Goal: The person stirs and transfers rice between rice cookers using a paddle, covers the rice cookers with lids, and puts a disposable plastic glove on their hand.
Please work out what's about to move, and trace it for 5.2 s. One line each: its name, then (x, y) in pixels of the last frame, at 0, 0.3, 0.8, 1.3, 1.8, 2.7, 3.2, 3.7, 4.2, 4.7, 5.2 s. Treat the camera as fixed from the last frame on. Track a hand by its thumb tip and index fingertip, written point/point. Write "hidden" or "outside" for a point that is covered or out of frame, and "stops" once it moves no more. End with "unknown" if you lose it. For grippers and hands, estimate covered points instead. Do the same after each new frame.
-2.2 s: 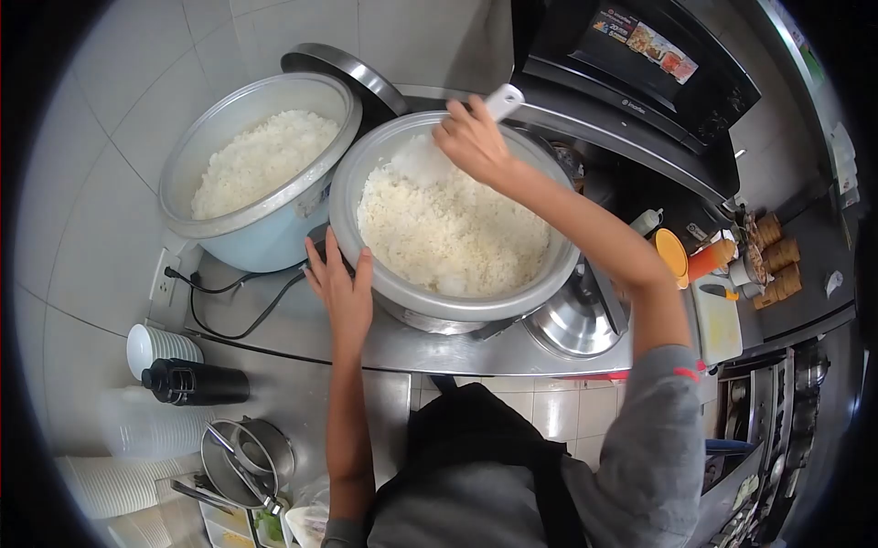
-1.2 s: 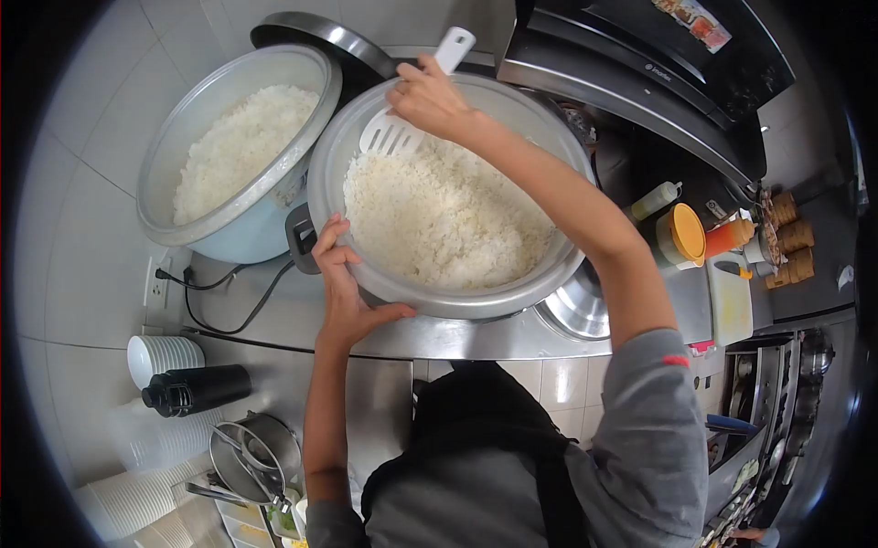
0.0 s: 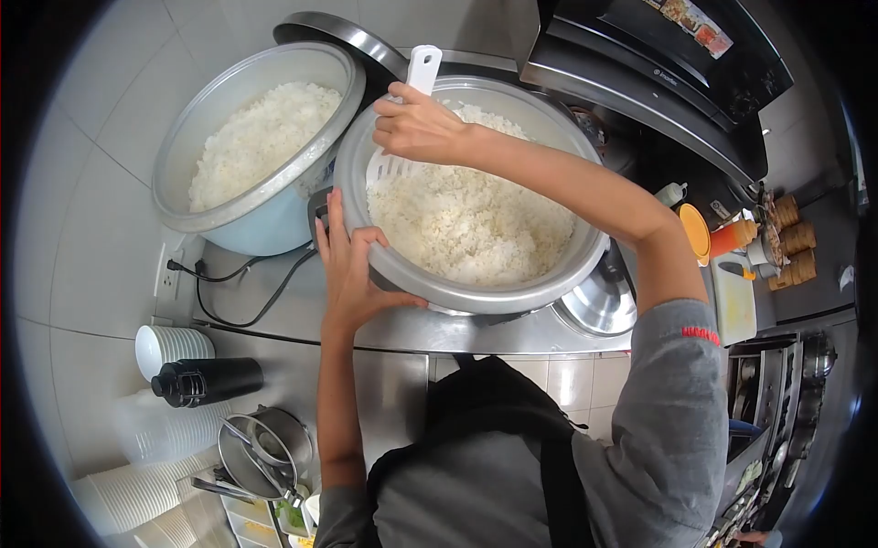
white slotted rice paddle: (403, 126) (447, 176) (467, 82) (486, 120) (564, 110) (593, 187) (580, 110) (559, 141) (543, 191) (559, 230) (464, 78)
left hand: (428, 297)/(380, 243) (426, 298)/(379, 243) (473, 326)/(428, 275) (469, 312)/(425, 272) (475, 316)/(425, 277) (471, 319)/(416, 275) (470, 317)/(417, 278) (481, 316)/(421, 275) (475, 314)/(419, 274) (472, 312)/(418, 273) (471, 308)/(416, 269)
right hand: (393, 152)/(400, 139) (421, 223)/(428, 212) (463, 85)/(466, 80) (471, 140)/(478, 135) (553, 145)/(555, 143) (583, 198)/(595, 182) (554, 147)/(558, 147) (552, 151)/(554, 140) (544, 199)/(545, 185) (553, 242)/(566, 219) (461, 90)/(465, 87)

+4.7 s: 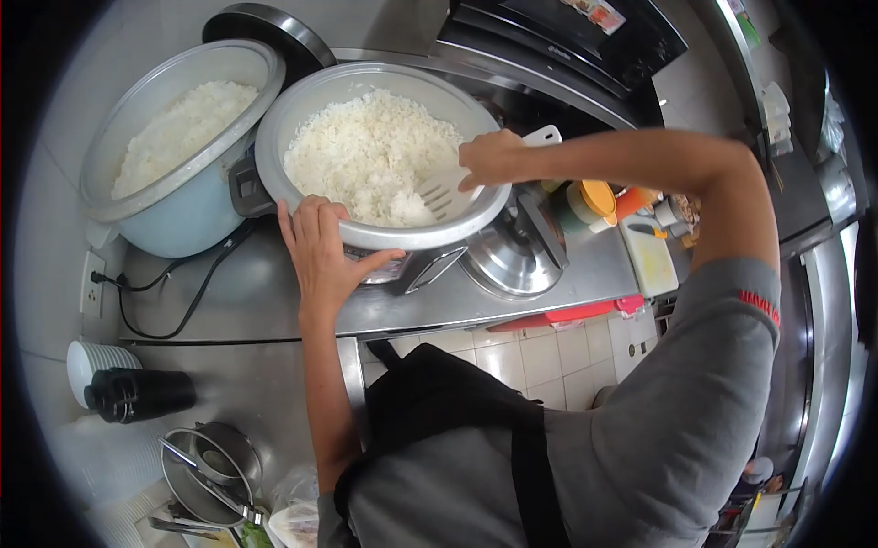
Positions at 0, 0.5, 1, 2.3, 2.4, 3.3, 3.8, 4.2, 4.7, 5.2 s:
white slotted rice paddle: (469, 181) (378, 60) (407, 82) (403, 152) (400, 148) (369, 146) (371, 139) (370, 151) (409, 120) (421, 105)
left hand: (398, 256)/(343, 219) (396, 252)/(341, 215) (398, 250)/(341, 217) (330, 211)/(284, 171) (321, 212)/(290, 170) (288, 189)/(257, 156) (286, 182)/(257, 156) (279, 169)/(250, 155) (245, 139)/(229, 134) (235, 130)/(242, 129)
right hand: (465, 191)/(474, 172) (375, 71)/(378, 68) (390, 115)/(393, 114) (422, 166)/(397, 140) (420, 160)/(392, 135) (379, 162)/(369, 140) (374, 157)/(358, 131) (377, 171)/(364, 146) (420, 139)/(409, 114) (435, 124)/(423, 101)

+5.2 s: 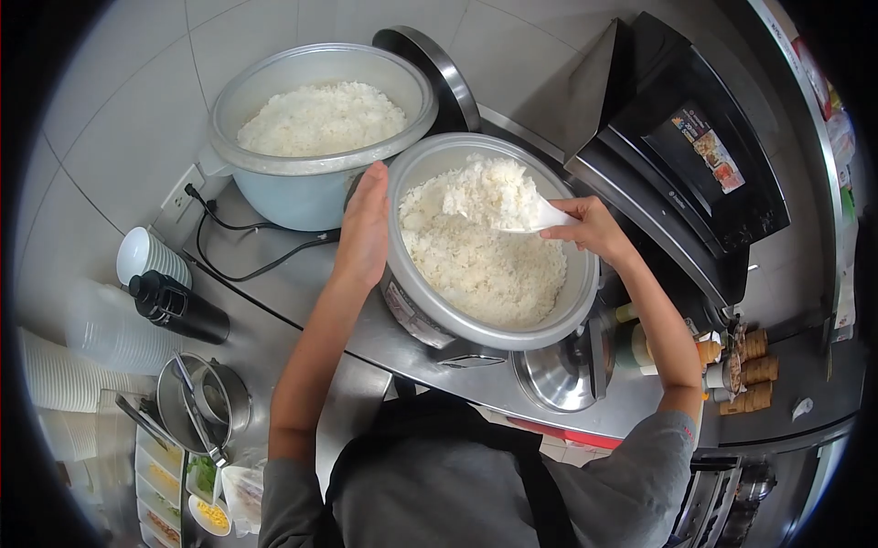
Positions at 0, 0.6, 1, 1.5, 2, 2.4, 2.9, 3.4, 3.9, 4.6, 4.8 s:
white slotted rice paddle: (540, 215) (544, 232) (519, 172) (389, 88) (535, 206) (491, 241) (483, 232) (479, 250) (521, 245) (459, 103) (402, 84)
left hand: (378, 171)/(382, 164) (381, 174)/(391, 167) (369, 145)/(392, 153) (354, 160)/(359, 153) (395, 205)/(381, 178) (390, 211)/(380, 178) (392, 211)/(384, 176) (390, 211)/(382, 175) (388, 191)/(369, 165) (382, 136)/(402, 150) (356, 113)/(380, 115)
right hand: (545, 239)/(543, 211) (549, 253)/(547, 222) (524, 194)/(519, 170) (378, 86)/(374, 73) (533, 219)/(541, 200) (504, 261)/(497, 233) (486, 259)/(483, 225) (481, 278)/(480, 237) (525, 271)/(527, 236) (469, 125)/(478, 116) (397, 85)/(400, 66)

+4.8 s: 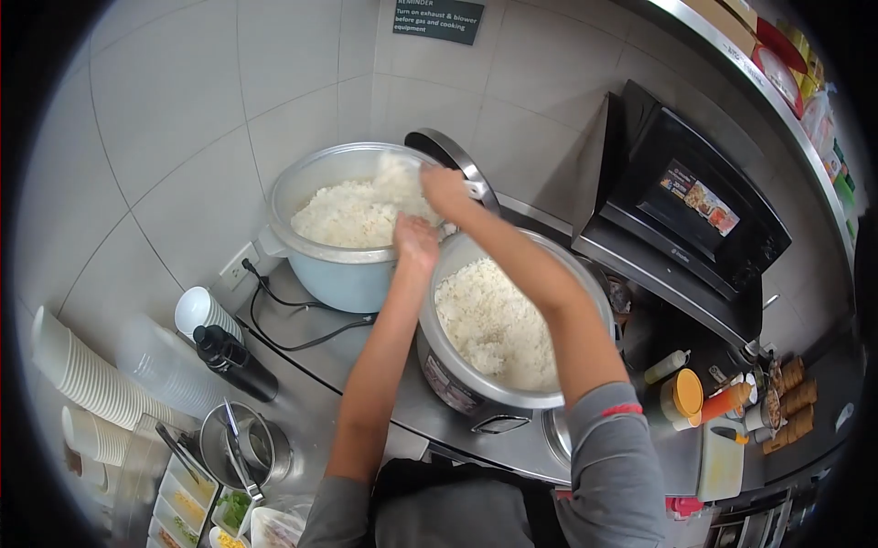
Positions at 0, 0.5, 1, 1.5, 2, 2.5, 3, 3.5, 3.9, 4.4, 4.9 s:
white slotted rice paddle: (432, 185) (495, 178) (568, 296) (612, 316) (620, 306) (626, 301) (630, 300) (627, 298) (616, 305) (568, 348) (452, 480)
gray rice cooker: (508, 329) (508, 329) (505, 326) (514, 340) (525, 345) (539, 346) (538, 341) (535, 338) (519, 334) (492, 355) (492, 355)
left hand: (395, 211)/(415, 212) (417, 207)/(416, 190) (402, 295)/(391, 299) (436, 358)/(419, 342) (425, 314)/(435, 291) (446, 299)/(455, 281) (456, 285)/(456, 275) (458, 282)/(462, 277) (369, 286)/(366, 274) (364, 219)/(353, 215) (361, 419)/(356, 417)
right hand: (428, 186)/(429, 168) (516, 196)/(512, 160) (597, 328)/(600, 291) (614, 349)/(623, 334) (614, 342)/(618, 328) (622, 335)/(625, 318) (626, 326)/(628, 310) (624, 326)/(627, 310) (617, 342)/(623, 324) (594, 375)/(600, 336) (305, 391)/(293, 365)

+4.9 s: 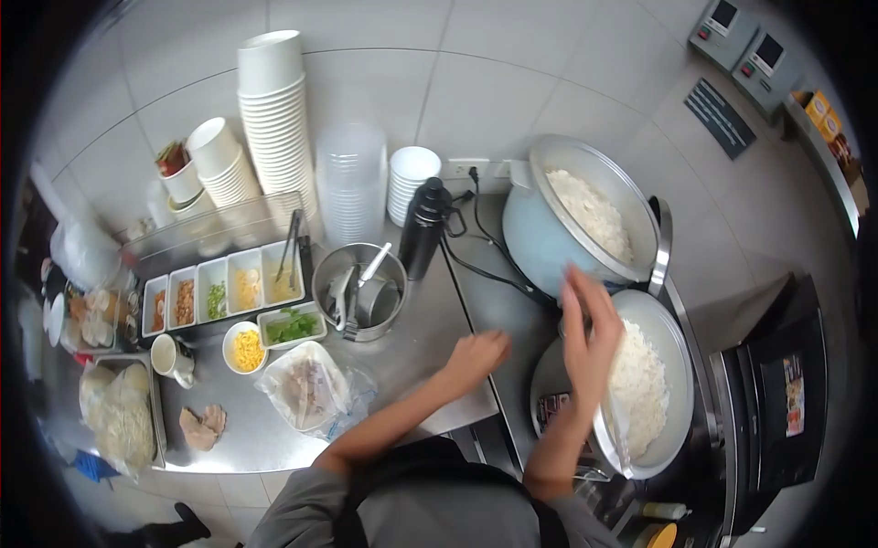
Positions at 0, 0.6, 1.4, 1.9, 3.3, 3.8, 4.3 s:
small white bowl: (414, 164) (416, 161) (410, 84) (93, 185) (69, 237) (70, 239) hidden
left hand: (507, 352)/(502, 348) (365, 452)/(357, 436) outside/(203, 539) (151, 521)/(145, 512) unknown
right hand: (568, 295)/(574, 272) (431, 161)/(428, 154) (388, 107)/(385, 99) (84, 218)/(92, 186) (66, 246)/(70, 240) (64, 239)/(66, 225) unknown

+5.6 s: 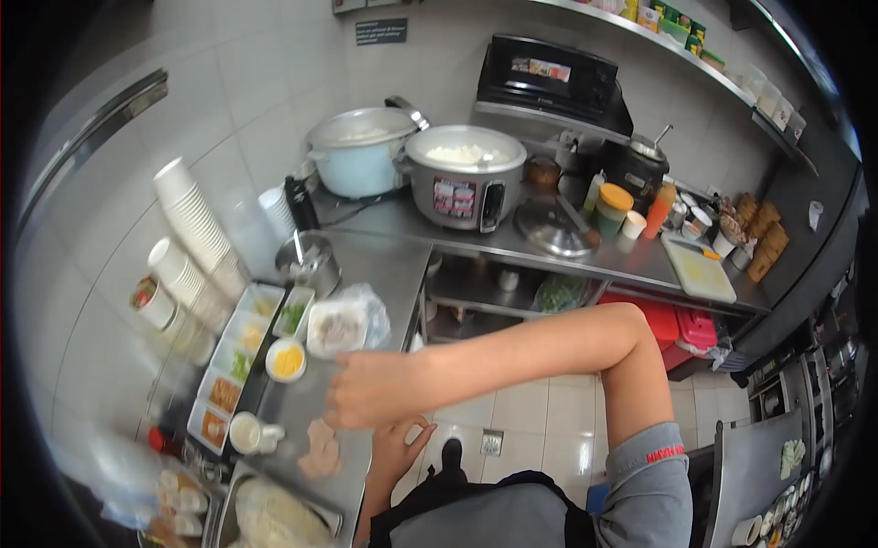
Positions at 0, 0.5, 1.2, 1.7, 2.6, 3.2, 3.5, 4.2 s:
white slotted rice paddle: hidden hidden (475, 140) (475, 159) (446, 166) (468, 149) (465, 133) (375, 121)
left hand: (427, 430)/(422, 425) (466, 275)/(466, 264) (430, 161)/(419, 148) (407, 152)/(409, 145) (409, 149)/(406, 142) (403, 130)/(397, 125) (402, 124)/(409, 127) (337, 118)/(332, 125)
right hand: (365, 412)/(350, 407) (486, 166)/(473, 164) (481, 133)/(477, 133) (480, 151)/(480, 151) (445, 162)/(450, 163) (467, 143)/(473, 148) (465, 127)/(473, 134) (373, 118)/(373, 119)

